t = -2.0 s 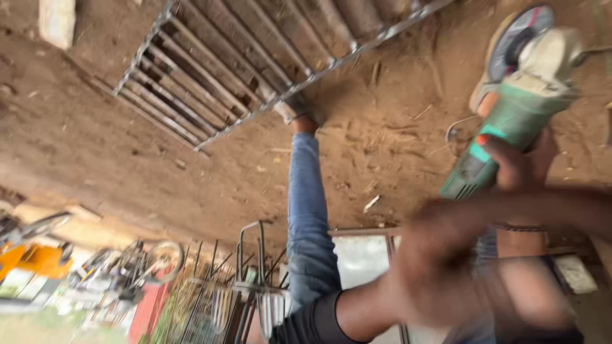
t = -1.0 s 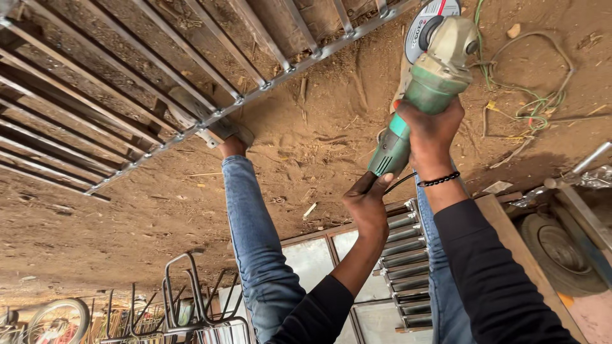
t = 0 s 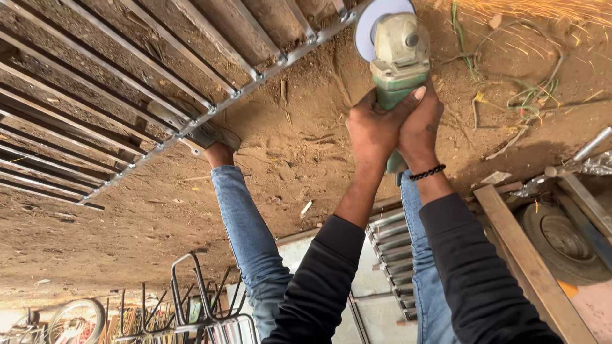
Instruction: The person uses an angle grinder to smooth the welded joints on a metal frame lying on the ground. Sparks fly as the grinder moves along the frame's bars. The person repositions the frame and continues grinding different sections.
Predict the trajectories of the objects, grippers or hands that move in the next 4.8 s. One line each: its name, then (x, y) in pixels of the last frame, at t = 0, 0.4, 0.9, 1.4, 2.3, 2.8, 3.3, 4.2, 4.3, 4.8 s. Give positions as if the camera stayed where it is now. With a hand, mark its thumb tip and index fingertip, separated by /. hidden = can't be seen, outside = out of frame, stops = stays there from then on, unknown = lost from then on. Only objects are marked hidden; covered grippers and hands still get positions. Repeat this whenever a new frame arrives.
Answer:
green angle grinder: (400, 78) (396, 73) (392, 77) (389, 78) (388, 64) (376, 85) (377, 76) (380, 72) (378, 78) (375, 69)
left hand: (420, 94)/(394, 93) (414, 95)/(392, 100) (414, 91)/(391, 92) (411, 93)/(385, 102) (410, 85)/(381, 101) (398, 93)/(376, 105) (402, 93)/(378, 94) (401, 90)/(376, 97) (404, 85)/(378, 91) (401, 87)/(380, 88)
right hand: (406, 84)/(405, 76) (398, 84)/(401, 77) (401, 85)/(394, 93) (388, 86)/(393, 76) (406, 73)/(394, 81) (388, 85)/(392, 75) (383, 90)/(390, 79) (396, 78)/(392, 75) (393, 77)/(393, 71) (393, 81)/(385, 74)

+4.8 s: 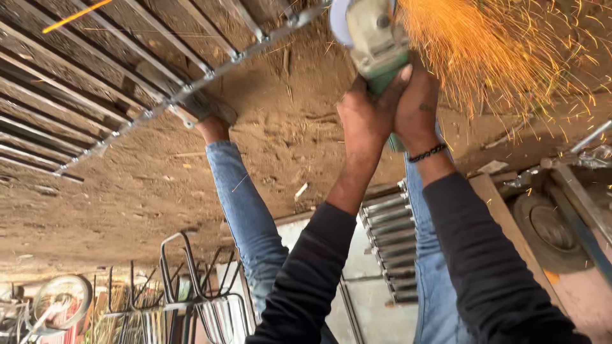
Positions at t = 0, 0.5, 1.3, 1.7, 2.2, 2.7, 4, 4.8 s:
green angle grinder: (381, 61) (382, 59) (384, 56) (367, 85) (374, 76) (372, 76) (377, 74) (357, 94)
left hand: (408, 81)/(384, 81) (409, 76)/(379, 80) (408, 73)/(376, 74) (394, 104)/(364, 101) (399, 90)/(371, 92) (397, 89)/(371, 89) (401, 83)/(369, 90) (384, 97)/(353, 100)
right hand: (398, 75)/(390, 68) (402, 68)/(391, 66) (401, 61)/(390, 57) (389, 95)/(388, 88) (387, 82)/(399, 65) (386, 81)/(392, 65) (393, 72)/(395, 57) (376, 87)/(379, 77)

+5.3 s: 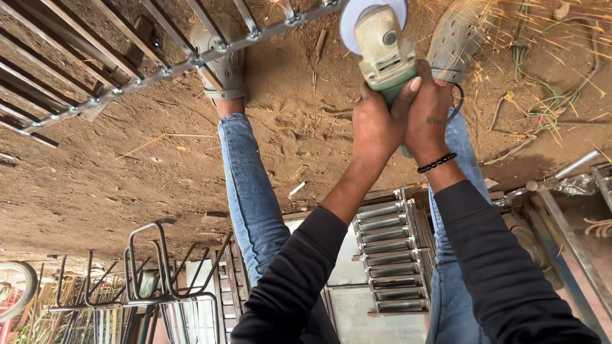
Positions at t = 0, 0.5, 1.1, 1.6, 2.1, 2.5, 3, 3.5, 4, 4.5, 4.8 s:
green angle grinder: (390, 75) (388, 72) (384, 77) (388, 75) (385, 67) (388, 78) (378, 82) (380, 71) (373, 71) (373, 74) (373, 78)
left hand: (417, 85)/(371, 82) (415, 85)/(380, 87) (415, 81)/(374, 94) (417, 80)/(382, 97) (416, 77)/(382, 98) (420, 73)/(392, 83) (405, 89)/(373, 100) (408, 84)/(384, 104) (403, 81)/(383, 104) (402, 80)/(377, 97) (402, 80)/(374, 99)
right hand: (414, 70)/(407, 70) (405, 78)/(404, 76) (407, 75)/(406, 67) (404, 72)/(406, 62) (399, 74)/(401, 70) (406, 71)/(405, 62) (389, 83)/(396, 75) (395, 84)/(403, 68) (389, 79)/(396, 70) (387, 81)/(395, 68) (385, 79)/(392, 66)

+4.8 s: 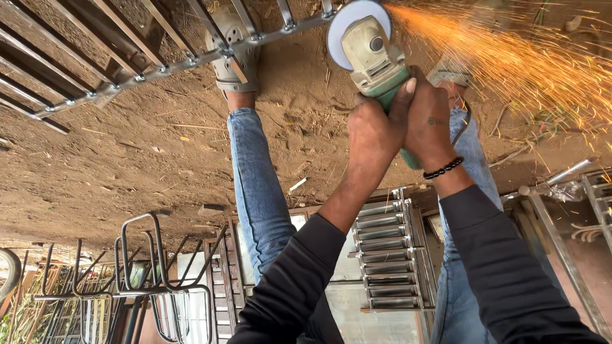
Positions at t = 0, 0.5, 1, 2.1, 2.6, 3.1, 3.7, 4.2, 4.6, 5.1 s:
green angle grinder: (382, 79) (383, 75) (376, 83) (375, 74) (377, 72) (375, 72) (375, 59) (369, 69) (367, 64) (363, 63)
left hand: (412, 83)/(381, 100) (413, 82)/(380, 102) (403, 83)/(377, 86) (403, 78)/(382, 77) (407, 75)/(376, 79) (404, 76)/(382, 93) (404, 74)/(376, 92) (397, 77)/(374, 93) (396, 75)/(367, 86) (393, 73)/(371, 85)
right hand: (395, 81)/(402, 68) (394, 74)/(397, 71) (386, 83)/(396, 71) (394, 74)/(400, 56) (390, 75)/(400, 69) (386, 71)/(396, 59) (383, 68)/(389, 62) (377, 70)/(389, 59) (377, 70)/(388, 58) (377, 75)/(391, 64)

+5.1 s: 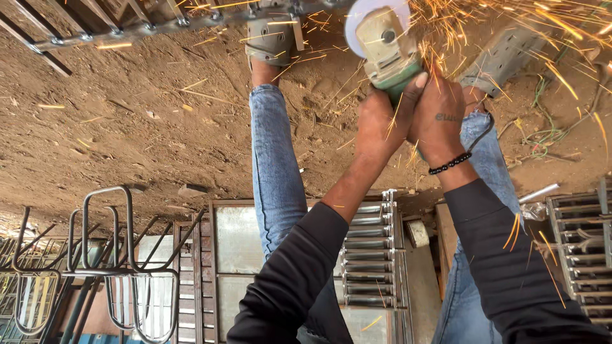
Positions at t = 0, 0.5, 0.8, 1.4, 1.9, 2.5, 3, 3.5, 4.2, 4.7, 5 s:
green angle grinder: (394, 71) (396, 69) (401, 76) (394, 78) (388, 74) (383, 62) (385, 62) (381, 69) (390, 66) (370, 69) (370, 71)
left hand: (425, 85)/(396, 93) (428, 80)/(401, 94) (428, 83)/(398, 90) (425, 81)/(402, 99) (417, 80)/(388, 93) (410, 76)/(385, 86) (409, 70)/(378, 75) (412, 68)/(389, 79) (419, 83)/(385, 98) (401, 69)/(369, 84) (397, 73)/(367, 82)
right hand: (406, 84)/(420, 76) (411, 77)/(419, 76) (413, 85)/(425, 73) (407, 76)/(416, 72) (401, 82)/(412, 72) (394, 72)/(407, 59) (395, 65)/(409, 55) (395, 65)/(406, 51) (406, 71)/(410, 73) (388, 74)/(397, 61) (379, 73)/(394, 58)

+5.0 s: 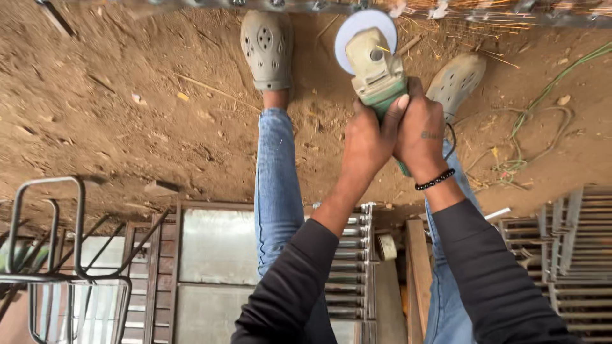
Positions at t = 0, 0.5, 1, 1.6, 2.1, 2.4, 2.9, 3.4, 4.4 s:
green angle grinder: (381, 89) (382, 85) (383, 81) (381, 76) (385, 79) (382, 70) stops
left hand: (408, 95)/(373, 99) (408, 99)/(370, 106) (408, 95)/(374, 106) (409, 92)/(381, 113) (414, 93)/(378, 109) (410, 93)/(377, 106) (410, 77)/(374, 91) (412, 78)/(380, 99) (413, 73)/(376, 93)
right hand: (390, 92)/(403, 81) (387, 93)/(401, 83) (392, 89)/(395, 91) (395, 83)/(400, 90) (395, 77)/(397, 80) (392, 86)/(398, 83) (391, 70)/(401, 63) (388, 69)/(399, 63) (392, 62)/(395, 60)

